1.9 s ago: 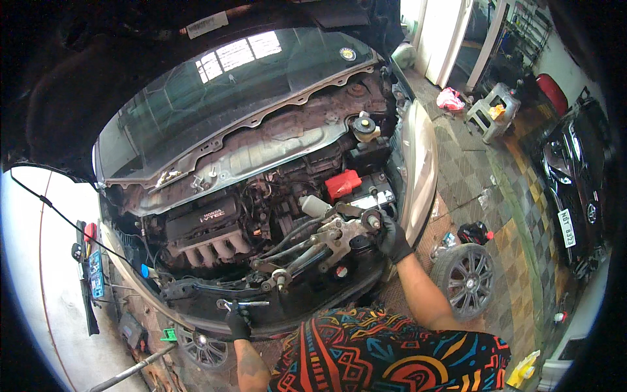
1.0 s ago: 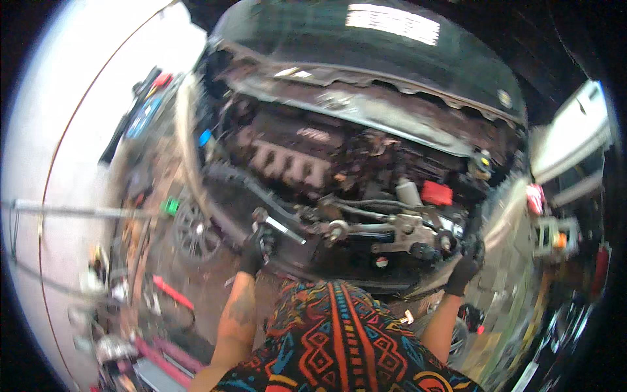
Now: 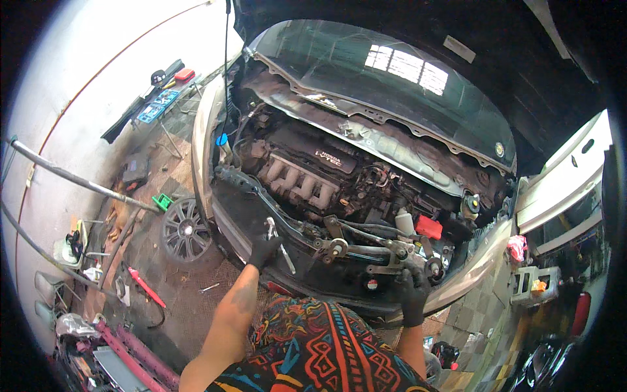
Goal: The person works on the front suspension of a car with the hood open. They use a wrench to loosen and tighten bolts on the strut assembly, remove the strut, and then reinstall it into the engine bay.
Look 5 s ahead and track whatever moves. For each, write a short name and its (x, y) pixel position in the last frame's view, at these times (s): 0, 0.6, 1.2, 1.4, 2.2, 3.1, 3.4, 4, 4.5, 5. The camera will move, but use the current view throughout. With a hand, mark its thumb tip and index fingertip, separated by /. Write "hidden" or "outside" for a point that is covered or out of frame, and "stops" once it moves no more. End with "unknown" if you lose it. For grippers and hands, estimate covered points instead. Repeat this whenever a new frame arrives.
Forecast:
chrome ratchet wrench with socket extension: (281, 249) (334, 248) (327, 256) (322, 259) (330, 255) (336, 267) (408, 239) (474, 192) (486, 183) (481, 180)
left hand: (281, 239)/(279, 243) (340, 270)/(342, 259) (307, 221)/(319, 236) (308, 225)/(316, 236) (326, 223)/(324, 242) (337, 246)/(350, 253) (371, 256)/(377, 254) (407, 185)/(409, 172) (410, 183)/(409, 170) (471, 192)/(471, 187)
right hand: (406, 273)/(406, 265) (342, 258)/(336, 247) (344, 282)/(335, 267) (338, 286)/(330, 270) (334, 295)/(332, 279) (342, 291)/(351, 260) (421, 243)/(430, 235) (474, 193)/(480, 191) (485, 182)/(490, 181) (477, 187)/(481, 176)

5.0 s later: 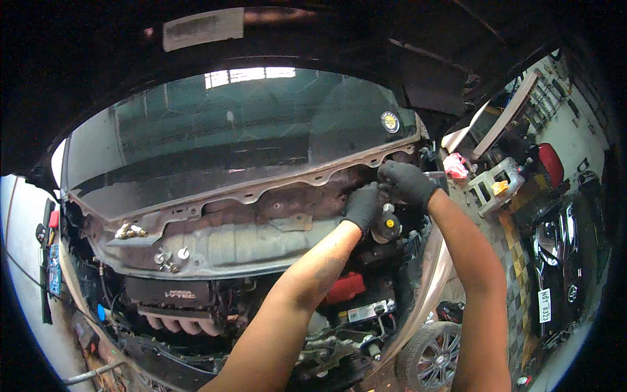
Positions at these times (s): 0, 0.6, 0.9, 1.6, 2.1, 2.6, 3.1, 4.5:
chrome ratchet wrench with socket extension: (386, 176) (391, 163) (393, 166) (393, 183) (418, 166) (408, 182) (418, 164) (389, 204)
left hand: (380, 196)/(377, 188) (383, 193)/(377, 188) (380, 194)/(377, 188) (387, 190)/(387, 182) (386, 189)/(388, 181) (385, 188)/(386, 183) (387, 190)/(389, 176) (384, 192)/(381, 183)
right hand: (385, 192)/(383, 175) (390, 176)/(381, 161) (387, 184)/(388, 171) (399, 196)/(403, 185) (418, 184)/(420, 176) (407, 195)/(412, 191) (410, 180)/(413, 174) (391, 191)/(393, 190)

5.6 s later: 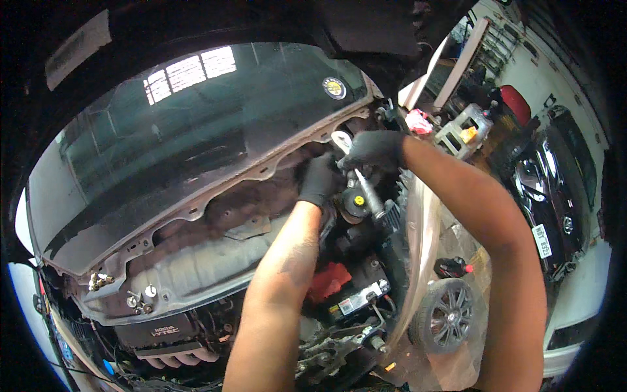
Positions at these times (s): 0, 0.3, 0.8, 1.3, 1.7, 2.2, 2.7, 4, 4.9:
chrome ratchet wrench with socket extension: (359, 174) (359, 178) (359, 132) (353, 177) (351, 169) (362, 143) (359, 176) (371, 157) (366, 150)
left hand: (348, 169)/(341, 159) (338, 170)/(333, 159) (337, 166)/(336, 156) (333, 167)/(334, 159) (326, 167)/(327, 155) (337, 166)/(335, 150) (346, 172)/(338, 157) (348, 163)/(350, 155) (340, 148)/(342, 146)
right hand: (356, 175)/(355, 172) (366, 174)/(355, 169) (358, 146)/(358, 140) (342, 174)/(349, 170) (348, 177)/(353, 168) (358, 152)/(360, 145) (353, 174)/(356, 170) (367, 167)/(373, 163) (371, 164)/(367, 163)

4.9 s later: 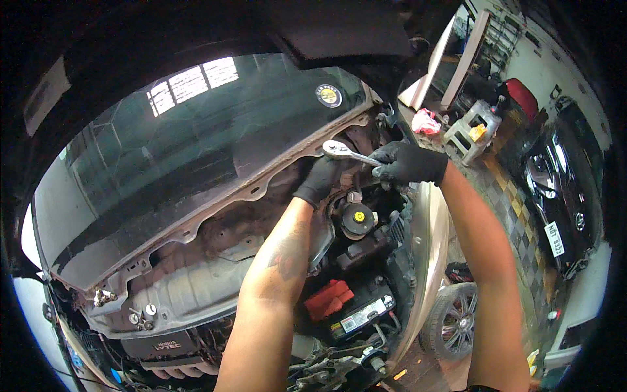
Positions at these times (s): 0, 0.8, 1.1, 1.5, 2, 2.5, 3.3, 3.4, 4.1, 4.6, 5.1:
chrome ratchet wrench with socket extension: (372, 162) (360, 187) (383, 187) (365, 209) (326, 188) (313, 184) (306, 177) (290, 174) (313, 173) (324, 181) (321, 189)
left hand: (346, 160)/(348, 157) (349, 184)/(342, 167) (365, 181)/(359, 176) (302, 206)/(300, 193) (288, 208)/(282, 202) (283, 199)/(285, 202) (295, 188)/(301, 180) (291, 188)/(297, 179) (282, 184)/(293, 181) (293, 187)/(301, 181) (287, 193)/(288, 183)
right hand: (377, 178)/(373, 177) (360, 190)/(349, 179) (374, 190)/(371, 186) (329, 242)/(343, 228) (292, 226)/(298, 211) (283, 218)/(292, 213) (292, 179)/(298, 170) (279, 184)/(280, 174) (297, 172)/(293, 179) (335, 156)/(326, 167) (304, 215)/(307, 199)

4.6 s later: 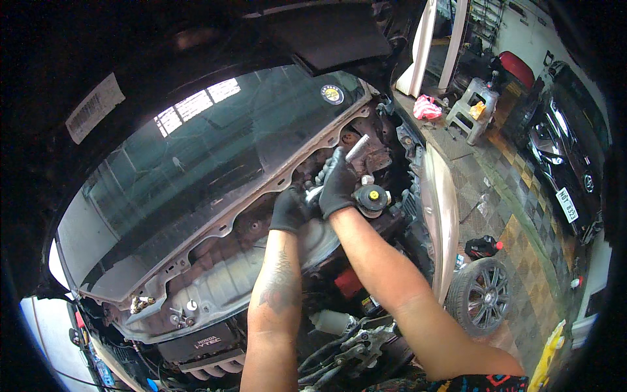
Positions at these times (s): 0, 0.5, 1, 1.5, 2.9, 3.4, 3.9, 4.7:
chrome ratchet wrench with socket extension: (337, 170) (335, 178) (318, 169) (340, 185) (324, 162) (354, 180) (320, 163) (351, 177)
left hand: (310, 179)/(316, 173) (305, 187)/(304, 178) (302, 173)/(315, 169) (302, 176)/(314, 170) (309, 172)/(318, 167) (308, 170)/(315, 169) (306, 171)/(314, 167) (314, 179)/(317, 178)
right hand: (343, 146)/(337, 157) (323, 201)/(324, 187) (309, 198)/(311, 183) (322, 195)/(329, 187) (321, 170)/(325, 164) (352, 183)/(360, 169) (317, 169)/(321, 164) (355, 179)/(359, 168)

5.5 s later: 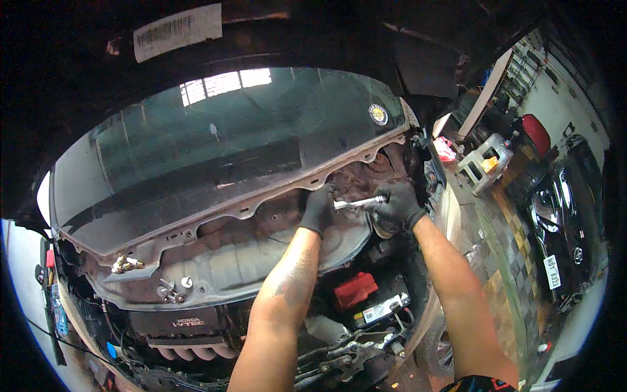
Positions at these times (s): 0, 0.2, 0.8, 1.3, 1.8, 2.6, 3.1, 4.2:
chrome ratchet wrench with socket extension: (366, 202) (366, 187) (362, 188) (331, 169) (331, 169) (348, 198) (332, 169) (351, 199)
left hand: (338, 194)/(340, 189) (335, 192)/(338, 188) (335, 189)/(339, 189) (333, 187)/(334, 175) (316, 191)/(315, 186) (330, 198)/(324, 190) (338, 195)/(328, 189) (330, 198)/(325, 196)
right hand: (373, 204)/(382, 196) (369, 191)/(372, 181) (369, 194)/(370, 184) (335, 180)/(333, 166) (341, 180)/(342, 177) (363, 202)/(366, 194) (343, 184)/(346, 179) (359, 202)/(360, 191)

